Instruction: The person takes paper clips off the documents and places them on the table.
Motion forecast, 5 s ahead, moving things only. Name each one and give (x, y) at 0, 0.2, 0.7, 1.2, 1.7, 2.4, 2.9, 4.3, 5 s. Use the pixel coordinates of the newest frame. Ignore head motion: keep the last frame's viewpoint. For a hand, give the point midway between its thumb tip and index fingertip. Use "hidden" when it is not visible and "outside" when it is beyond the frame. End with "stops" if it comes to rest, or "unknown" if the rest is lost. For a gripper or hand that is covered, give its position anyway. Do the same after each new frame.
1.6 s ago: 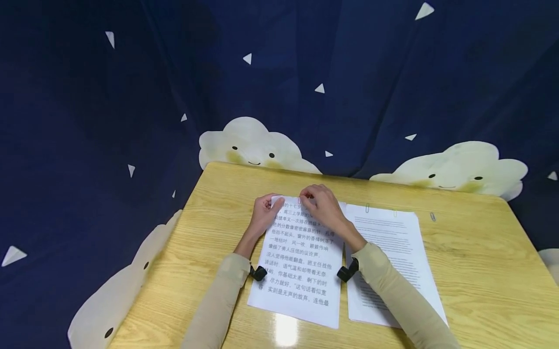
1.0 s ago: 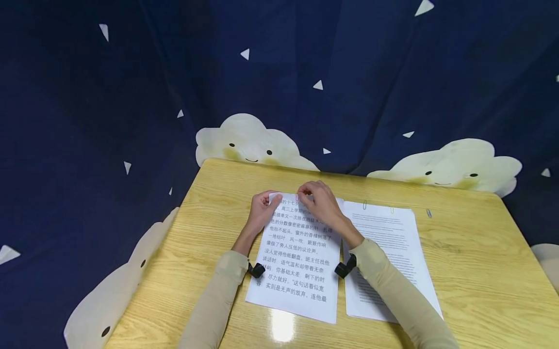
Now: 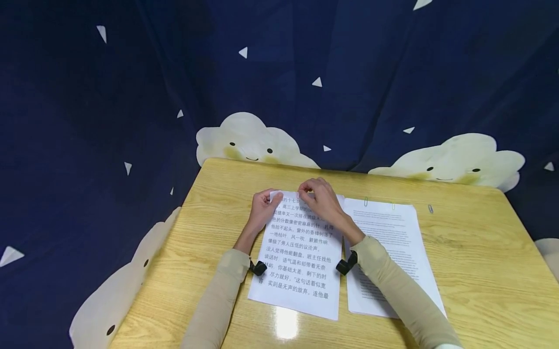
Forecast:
orange-pink paper clip: (298, 195) (298, 195) (301, 191) (302, 190) (308, 189) (313, 189) (316, 188) (327, 189) (336, 188)
right hand: (302, 191) (302, 191) (305, 187) (306, 186) (312, 187) (316, 186) (321, 186) (331, 187) (340, 185)

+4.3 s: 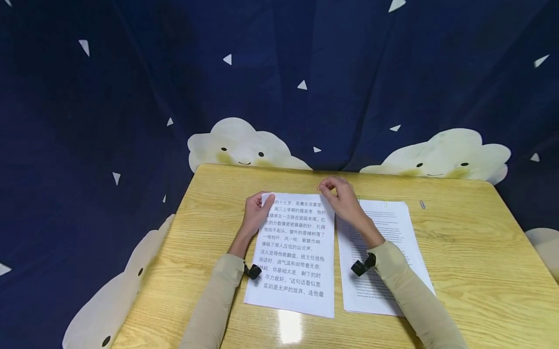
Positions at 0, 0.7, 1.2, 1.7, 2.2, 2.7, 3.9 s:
orange-pink paper clip: (318, 190) (327, 188) (333, 187) (339, 186) (345, 188) (348, 189) (365, 191)
right hand: (322, 187) (331, 185) (337, 184) (343, 184) (348, 185) (352, 188) (370, 189)

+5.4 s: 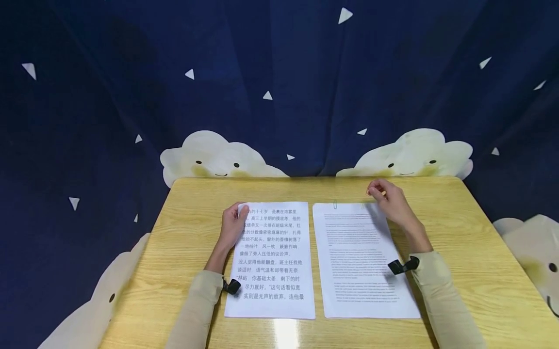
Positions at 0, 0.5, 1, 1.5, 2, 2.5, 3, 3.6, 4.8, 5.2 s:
orange-pink paper clip: (367, 193) (381, 193) (392, 195) (399, 198) (401, 202) stops
left hand: (252, 206) (252, 206) (253, 206) (252, 206) (253, 207) (252, 206) (251, 206) (250, 205) (262, 189) (304, 199)
right hand: (371, 189) (385, 188) (397, 190) (402, 192) (406, 197) (405, 198) (406, 198) (408, 196) (390, 202) (386, 204)

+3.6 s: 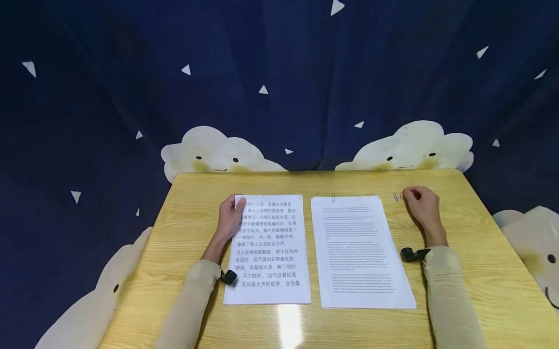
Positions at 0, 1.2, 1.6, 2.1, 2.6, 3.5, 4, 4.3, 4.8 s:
document with small dense text: (356, 248) (356, 248) (356, 248) (356, 246) (358, 248) (350, 244) (344, 240) (344, 243) (347, 245)
yellow paper clip: (360, 199) (360, 199) (360, 199) (360, 199) (360, 199) (360, 199) (360, 199) (360, 199) (369, 186)
left hand: (249, 200) (261, 184) (302, 193) (319, 197) (325, 206) (319, 198) (316, 195) (315, 194) (319, 193)
right hand: (407, 190) (388, 196) (384, 198) (383, 200) (382, 202) (374, 187) (374, 183) (373, 185) (370, 185)

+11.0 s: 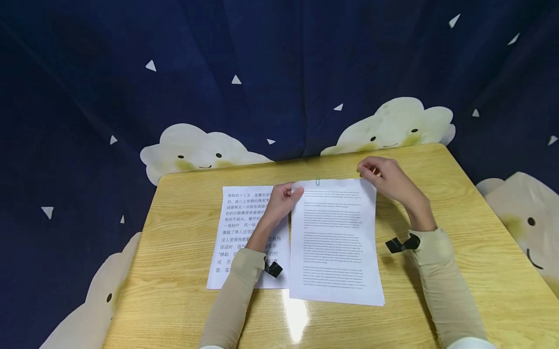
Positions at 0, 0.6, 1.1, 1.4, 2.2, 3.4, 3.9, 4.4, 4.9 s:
yellow paper clip: (357, 174) (356, 173) (362, 173) (368, 172) (374, 172) (380, 175) (381, 178) (382, 181) (383, 184)
right hand: (360, 171) (360, 172) (366, 172) (371, 170) (377, 168) (381, 173) (383, 175) (384, 178) (385, 180)

